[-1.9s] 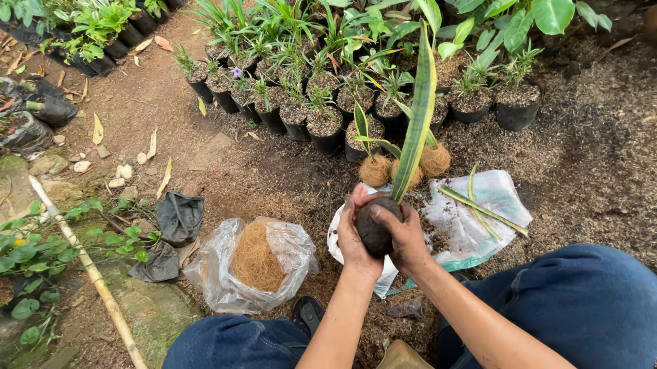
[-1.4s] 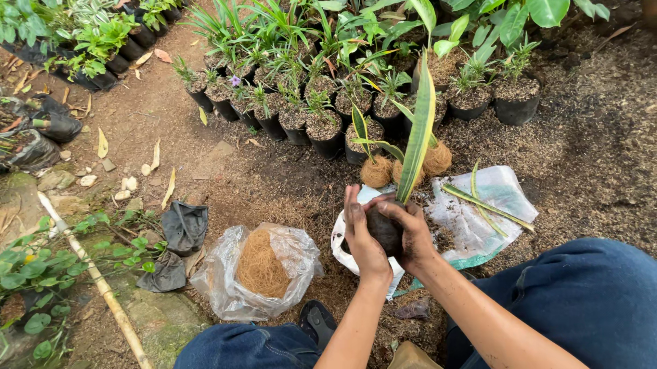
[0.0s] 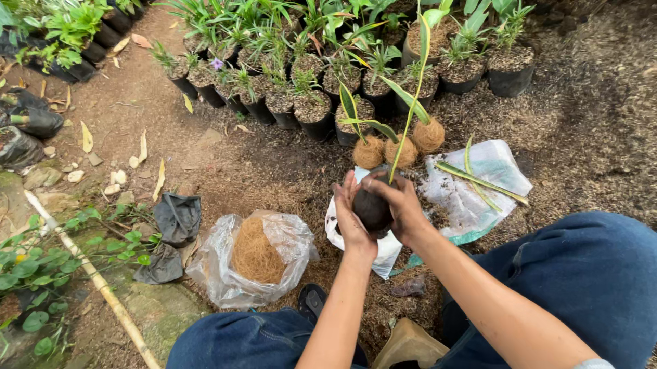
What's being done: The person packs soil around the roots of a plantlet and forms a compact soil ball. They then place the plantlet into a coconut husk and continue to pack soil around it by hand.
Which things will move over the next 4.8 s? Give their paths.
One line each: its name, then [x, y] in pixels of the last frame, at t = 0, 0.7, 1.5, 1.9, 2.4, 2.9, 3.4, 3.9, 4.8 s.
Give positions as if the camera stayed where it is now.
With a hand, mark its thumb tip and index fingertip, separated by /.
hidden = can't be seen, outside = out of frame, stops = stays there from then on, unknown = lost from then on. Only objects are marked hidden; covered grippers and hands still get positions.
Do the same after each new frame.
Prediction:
soil ball with snake plant leaf: [373, 208] [452, 175] [448, 173] [443, 162] [433, 164] stops
white sack of dark soil: [357, 228] [357, 228] [357, 228] [357, 228] [367, 215] [349, 220] [304, 172] [278, 164] [289, 161]
clear plastic bag of coconut fiber: [254, 257] [254, 257] [254, 257] [254, 257] [254, 257] [254, 257] [254, 257] [254, 257] [309, 221]
left hand: [335, 190]/[353, 176] [351, 202]/[365, 201] [354, 207]/[361, 207] [355, 206]/[362, 206] [346, 212]/[343, 210] [321, 224]/[321, 226] [287, 192]/[291, 188] [246, 198]/[251, 199] [258, 215]/[262, 215]
right hand: [372, 185]/[371, 182] [446, 165]/[462, 169] [435, 173]/[461, 162] [436, 168]/[453, 153] [413, 167]/[422, 167] [378, 194]/[383, 187] [320, 133]/[325, 126] [301, 168]/[306, 163] [335, 186]/[329, 181]

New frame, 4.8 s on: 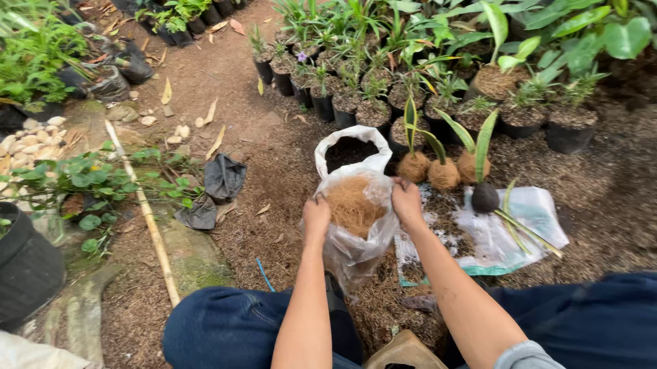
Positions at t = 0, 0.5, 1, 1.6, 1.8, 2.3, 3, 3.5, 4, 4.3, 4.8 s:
soil ball with snake plant leaf: [485, 198] [485, 198] [485, 198] [472, 190] [487, 196] [490, 197] [461, 180] [411, 198] [389, 195] [377, 191] [394, 191]
clear plastic bag of coconut fiber: [354, 217] [394, 235] [408, 234] [391, 230] [410, 228] [396, 224] [424, 236] stops
left hand: [320, 194]/[321, 196] [374, 215]/[358, 215] [374, 224]/[368, 220] [363, 215]/[348, 203] [395, 214]/[388, 188] [424, 243]/[432, 232] [418, 216]/[432, 189] [420, 172]/[434, 167] [392, 169]/[387, 167] [363, 165]/[374, 165] [378, 170]/[404, 169]
right hand: [396, 188]/[390, 183] [440, 215]/[442, 214] [399, 255]/[391, 234] [472, 172]/[473, 173] [482, 190]/[517, 191] [478, 195]/[505, 182] [467, 177]/[473, 167] [445, 187]/[438, 175] [417, 203]/[418, 193] [433, 197]/[445, 173] [414, 205]/[423, 180]

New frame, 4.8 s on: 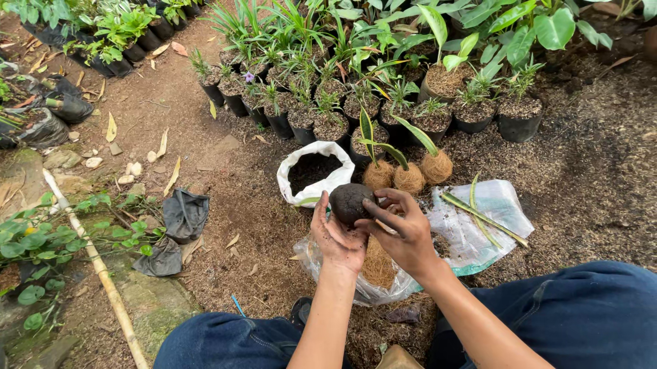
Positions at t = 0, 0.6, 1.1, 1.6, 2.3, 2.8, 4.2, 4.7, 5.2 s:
soil ball with snake plant leaf: [352, 204] [346, 205] [356, 198] [354, 200] [347, 203] [346, 199] [354, 205] [360, 207] [380, 223]
left hand: [320, 195]/[349, 188] [324, 193]/[336, 186] [305, 201]/[342, 182] [307, 211]/[331, 190] [308, 217]/[326, 195] [308, 204]/[333, 186] [320, 203]/[344, 187] [325, 201]/[347, 187] [368, 199]/[368, 190]
right hand: [361, 227]/[365, 202] [398, 207]/[405, 189] [372, 244]/[349, 222] [358, 238]/[361, 225] [369, 234]/[371, 225] [401, 213]/[404, 193] [436, 207]/[437, 172] [399, 206]/[404, 200] [413, 200]/[401, 179]

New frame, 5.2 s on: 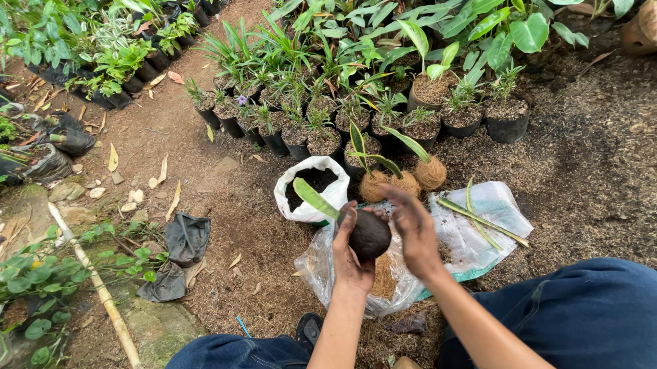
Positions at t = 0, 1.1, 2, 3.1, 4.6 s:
soil ball with snake plant leaf: [368, 235] [389, 247] [411, 236] [365, 253] [360, 231]
left hand: [352, 212]/[354, 203] [384, 229]/[379, 222] [426, 228]/[415, 203] [372, 233]/[367, 229] [366, 216]/[363, 205]
right hand: [394, 211]/[384, 191] [417, 201]/[391, 190] [433, 202]/[404, 194] [380, 212]/[363, 201] [378, 201]/[366, 185]

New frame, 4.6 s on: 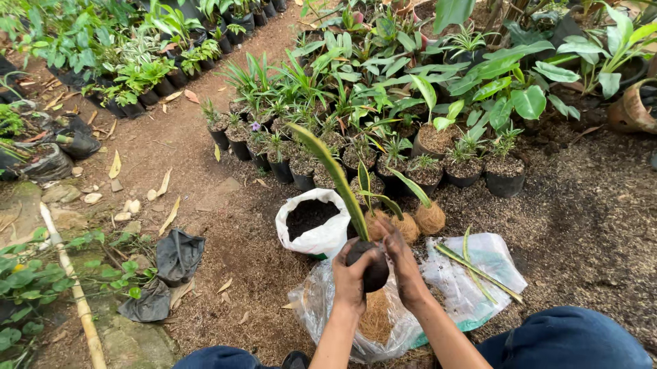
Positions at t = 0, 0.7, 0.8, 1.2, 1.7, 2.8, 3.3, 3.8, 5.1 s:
soil ball with snake plant leaf: [369, 266] [372, 242] [371, 242] [369, 244] [365, 241] [366, 245] [366, 243] [365, 246] [371, 238]
left hand: [375, 253]/[372, 241] [355, 212]/[348, 195] [358, 213]/[346, 194] [378, 231]/[373, 221] [350, 217]/[362, 215] [335, 216]/[365, 217] [353, 217]/[367, 215] [352, 218]/[365, 218] [336, 224]/[348, 198]
right hand: [389, 240]/[376, 223] [364, 213]/[362, 215] [365, 213]/[362, 215] [394, 202]/[381, 191] [380, 215]/[365, 211] [361, 226]/[359, 212] [370, 223]/[358, 212] [364, 224]/[355, 212] [367, 212]/[367, 207]

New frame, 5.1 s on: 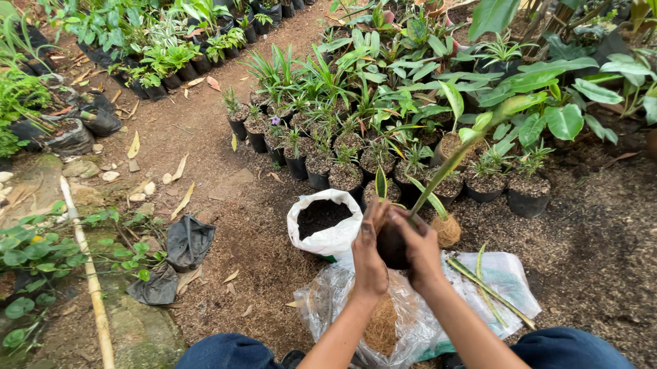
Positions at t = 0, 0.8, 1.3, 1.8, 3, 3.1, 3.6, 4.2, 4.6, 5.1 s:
soil ball with snake plant leaf: [394, 245] [397, 251] [393, 253] [394, 254] [399, 251] [399, 252] [399, 261] [394, 255] [404, 243] [396, 255]
left hand: [361, 227]/[374, 199] [390, 234]/[400, 206] [405, 240]/[404, 231] [358, 223]/[372, 198] [356, 222]/[381, 198] [367, 225]/[377, 199] [412, 252]/[407, 231] [399, 237]/[399, 227] [359, 225]/[377, 197] [396, 242]/[398, 226]
right hand: [393, 217]/[392, 211] [408, 219]/[403, 205] [423, 219]/[413, 205] [388, 234]/[387, 227] [385, 242]/[399, 203] [388, 246]/[407, 197] [434, 222]/[432, 194] [408, 229]/[411, 204] [390, 240]/[411, 198] [429, 232]/[423, 198]

